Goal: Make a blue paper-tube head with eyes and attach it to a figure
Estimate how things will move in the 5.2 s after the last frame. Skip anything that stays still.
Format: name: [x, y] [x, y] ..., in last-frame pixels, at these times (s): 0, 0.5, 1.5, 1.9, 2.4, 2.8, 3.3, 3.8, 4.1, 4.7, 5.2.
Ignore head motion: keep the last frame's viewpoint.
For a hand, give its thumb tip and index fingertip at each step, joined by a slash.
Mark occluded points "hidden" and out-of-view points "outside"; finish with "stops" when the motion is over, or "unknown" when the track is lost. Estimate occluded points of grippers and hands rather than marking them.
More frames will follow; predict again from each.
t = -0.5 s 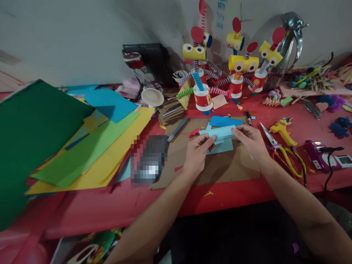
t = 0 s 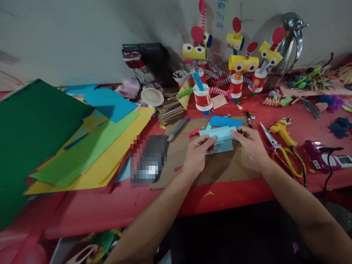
light blue paper tube: [222, 134] [223, 136] [223, 133] [209, 129] [218, 125] stops
yellow hot glue gun: [282, 130] [282, 130] [282, 130] [283, 128] [289, 119] [246, 144] [234, 142] [231, 142] [228, 144] [230, 142] [285, 117]
left hand: [219, 138]/[214, 143] [220, 138]/[214, 144] [213, 136]/[209, 137] [207, 137]/[198, 136] [206, 132]/[205, 132] unknown
right hand: [231, 129]/[234, 136] [229, 133]/[232, 138] [248, 119]/[245, 126] [283, 131]/[284, 127] [290, 129]/[292, 121] [236, 151]/[241, 158] [226, 148]/[230, 154] [223, 148]/[228, 157] [221, 150]/[227, 159] [222, 148]/[226, 153] [273, 124]/[282, 124]

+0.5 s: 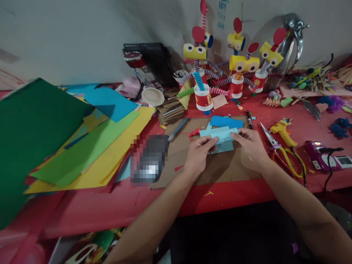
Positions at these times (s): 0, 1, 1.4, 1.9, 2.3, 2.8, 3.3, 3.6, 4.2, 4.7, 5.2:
light blue paper tube: [223, 136] [223, 133] [210, 129] [218, 126] [218, 125] [219, 125] [219, 125] [218, 124] [218, 125] [218, 127] [219, 129]
yellow hot glue gun: [283, 130] [283, 130] [283, 128] [290, 119] [247, 144] [235, 142] [232, 142] [230, 144] [232, 142] [285, 118] [280, 131]
left hand: [221, 138]/[215, 144] [213, 136]/[210, 137] [208, 137]/[198, 136] [207, 132]/[205, 132] unknown
right hand: [229, 133]/[232, 138] [248, 119]/[246, 126] [283, 132]/[284, 127] [290, 130]/[293, 122] [237, 151]/[241, 158] [227, 148]/[230, 154] [223, 148]/[228, 157] [221, 150]/[228, 159] [223, 148]/[227, 153] [274, 125]/[282, 124] [237, 128]/[243, 118]

